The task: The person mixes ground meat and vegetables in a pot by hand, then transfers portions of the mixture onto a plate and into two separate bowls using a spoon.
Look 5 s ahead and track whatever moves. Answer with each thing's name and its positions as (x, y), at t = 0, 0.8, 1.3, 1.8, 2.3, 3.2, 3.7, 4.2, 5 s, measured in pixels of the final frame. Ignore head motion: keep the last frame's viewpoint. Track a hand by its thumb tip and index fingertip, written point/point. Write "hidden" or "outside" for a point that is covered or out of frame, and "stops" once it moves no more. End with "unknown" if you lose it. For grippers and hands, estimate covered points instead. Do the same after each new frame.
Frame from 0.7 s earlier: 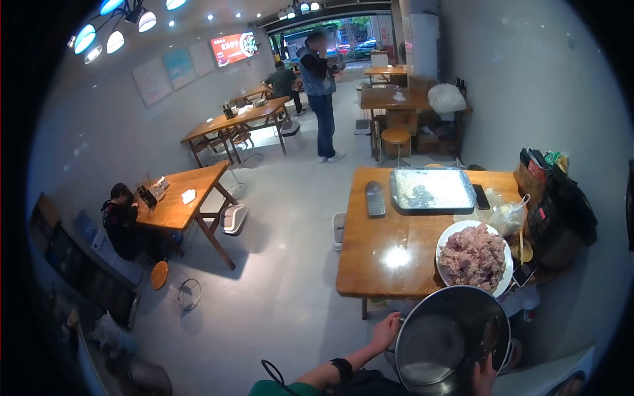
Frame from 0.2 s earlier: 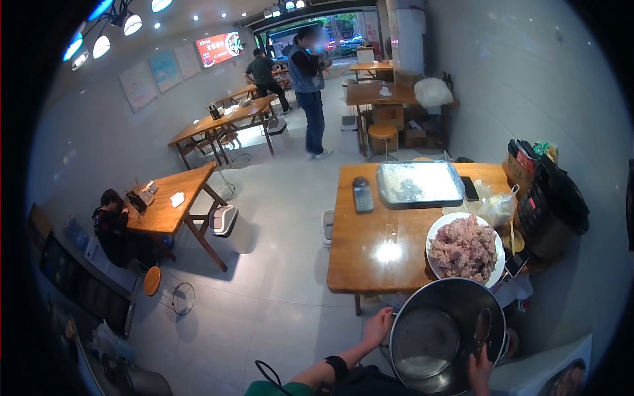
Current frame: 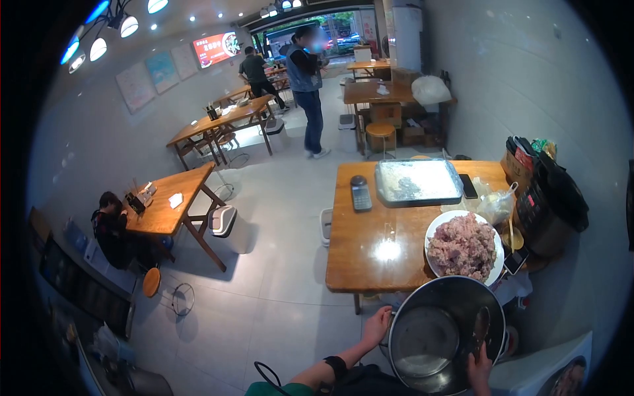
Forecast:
large steel pot: (447, 336) (444, 335) (445, 333) (442, 329) (440, 327) (435, 324) (437, 327) stops
wooden spoon: (480, 331) (470, 330) (459, 327) (456, 341) (445, 347) (431, 360) (428, 361) (421, 346) (413, 340)
right hand: (471, 357)/(484, 340) (470, 351)/(476, 336) (466, 338)/(466, 335) (464, 348)/(463, 347) (458, 346)/(455, 348) (440, 360)/(441, 361) (446, 353)/(439, 354) (435, 347)/(431, 347) (418, 344)/(419, 346)

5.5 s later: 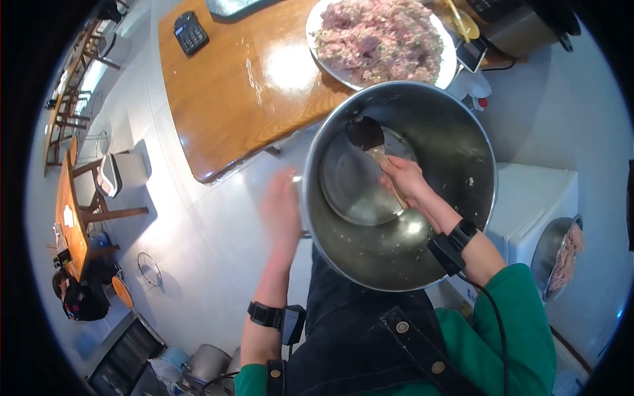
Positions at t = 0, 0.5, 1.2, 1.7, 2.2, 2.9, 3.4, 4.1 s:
large steel pot: (399, 186) (406, 189) (405, 188) (406, 190) (392, 182) (388, 181) (384, 183) (355, 189)
wooden spoon: (376, 151) (475, 30) (442, 45) (443, 37) (533, 109) (575, 261) (579, 274) (570, 284)
left hand: (287, 184)/(290, 170) (289, 183)/(294, 171) (287, 182)/(292, 171) (288, 182)/(292, 170) (279, 177)/(284, 169) (286, 178)/(291, 170) (280, 180)/(287, 177) (247, 204)/(255, 196)
right hand: (383, 162)/(377, 163) (473, 72)/(478, 43) (471, 93)/(458, 56) (462, 80)/(468, 53) (535, 150)/(546, 129) (571, 283)/(576, 271) (573, 283)/(584, 273) (505, 222)/(501, 213)

